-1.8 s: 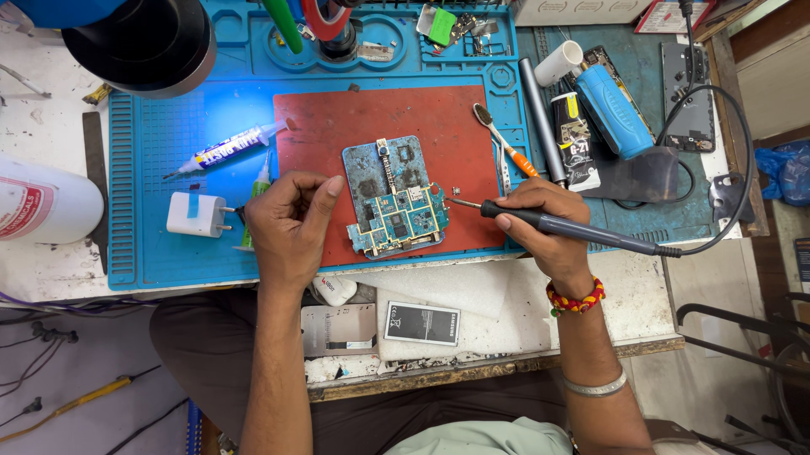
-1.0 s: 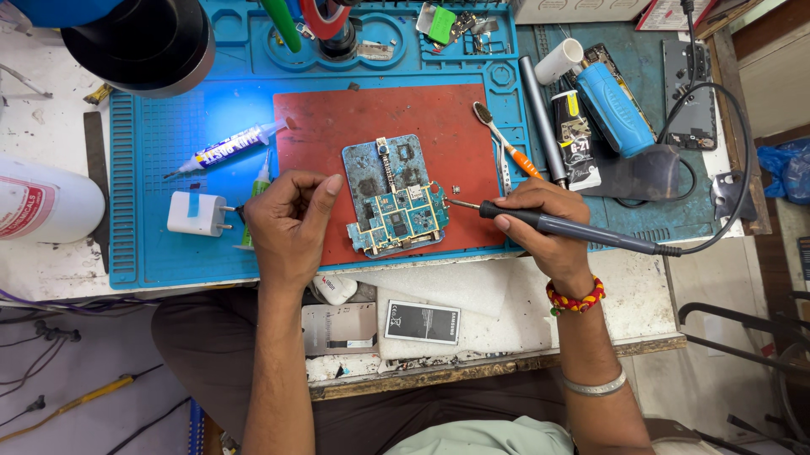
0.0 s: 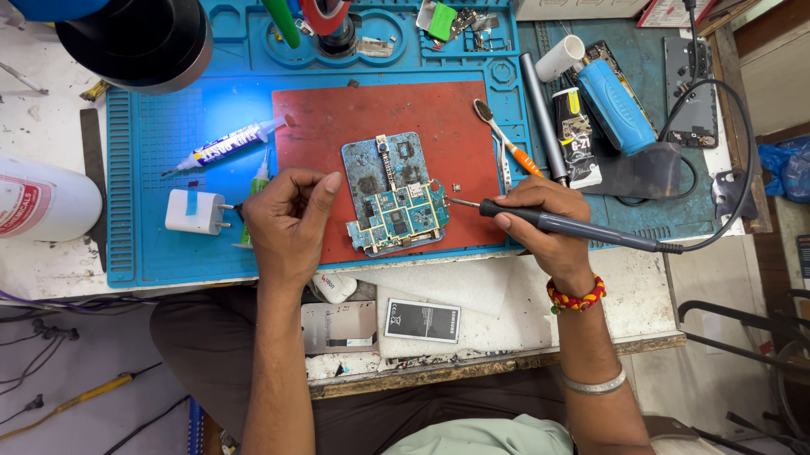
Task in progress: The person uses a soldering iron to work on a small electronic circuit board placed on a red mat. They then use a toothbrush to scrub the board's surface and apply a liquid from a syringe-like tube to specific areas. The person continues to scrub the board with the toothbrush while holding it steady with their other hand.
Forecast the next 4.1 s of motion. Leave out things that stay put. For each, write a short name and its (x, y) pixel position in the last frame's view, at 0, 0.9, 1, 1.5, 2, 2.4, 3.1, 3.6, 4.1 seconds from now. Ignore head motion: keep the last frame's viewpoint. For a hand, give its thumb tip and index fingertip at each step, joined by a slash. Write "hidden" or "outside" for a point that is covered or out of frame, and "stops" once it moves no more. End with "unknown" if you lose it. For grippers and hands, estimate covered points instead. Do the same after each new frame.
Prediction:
right hand: (498, 214)/(502, 201) (498, 219)/(502, 208) (498, 219)/(502, 208) (504, 226)/(508, 219) stops

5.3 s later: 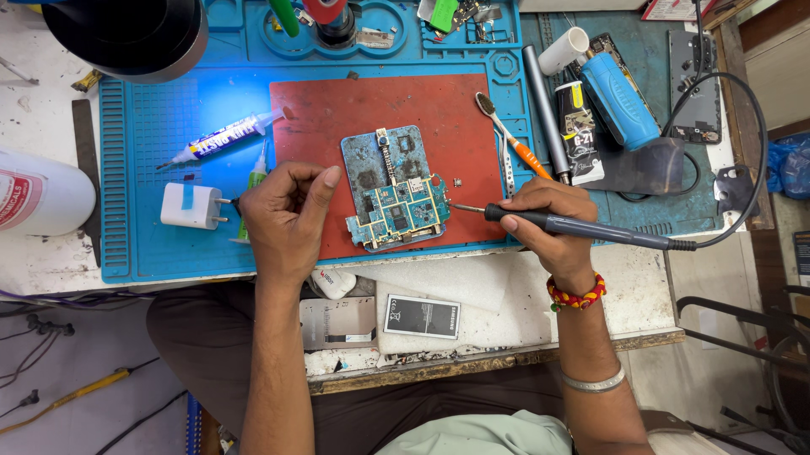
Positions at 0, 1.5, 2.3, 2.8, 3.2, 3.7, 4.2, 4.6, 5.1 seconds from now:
right hand: (502, 216)/(508, 208) (493, 210)/(500, 190) (495, 210)/(500, 191) (493, 207)/(498, 187) stops

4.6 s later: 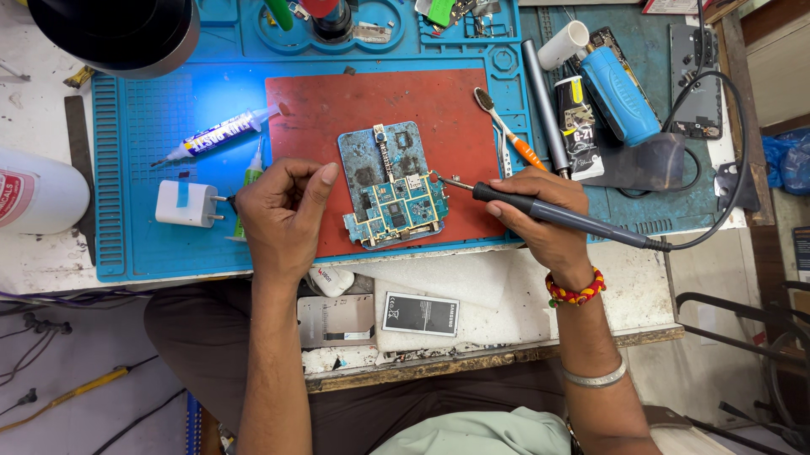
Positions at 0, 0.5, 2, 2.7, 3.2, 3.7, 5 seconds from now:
left hand: (332, 168)/(326, 181) (332, 169)/(326, 181) (354, 177)/(345, 171) (367, 189)/(359, 179) stops

